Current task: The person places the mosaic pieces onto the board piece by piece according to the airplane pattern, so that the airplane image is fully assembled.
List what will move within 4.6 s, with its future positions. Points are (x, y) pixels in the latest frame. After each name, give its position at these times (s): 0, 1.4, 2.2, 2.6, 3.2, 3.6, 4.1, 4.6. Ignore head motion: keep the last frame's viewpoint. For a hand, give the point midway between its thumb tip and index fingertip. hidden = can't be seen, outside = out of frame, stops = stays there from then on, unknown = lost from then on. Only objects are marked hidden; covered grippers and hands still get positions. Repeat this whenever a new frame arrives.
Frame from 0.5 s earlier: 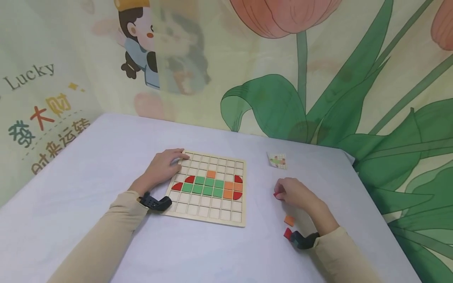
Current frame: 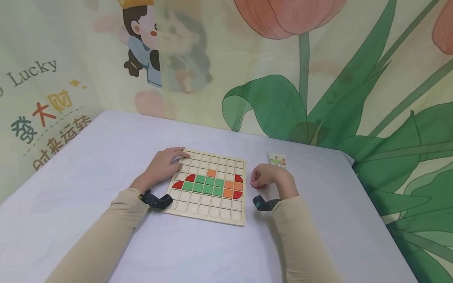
red quarter-circle tile: (253, 184) (213, 166) stops
orange square tile: (289, 219) (289, 219) (289, 219) (289, 219) (289, 219) (289, 219) (289, 218) (267, 205)
right hand: (252, 186) (213, 167) (213, 169) (214, 169) (221, 169) (256, 177) (287, 219) (265, 208)

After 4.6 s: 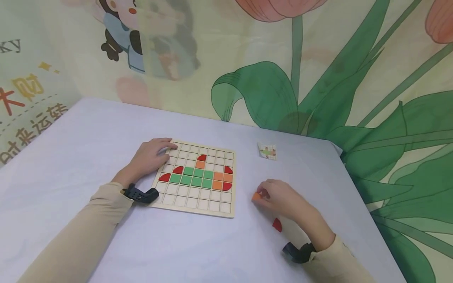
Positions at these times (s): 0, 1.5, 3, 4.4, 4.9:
orange square tile: (256, 197) (193, 191) stops
red quarter-circle tile: (277, 225) (277, 225) (258, 205) (191, 203) (191, 203)
right hand: (255, 201) (199, 197) (251, 214) (188, 205) (192, 207)

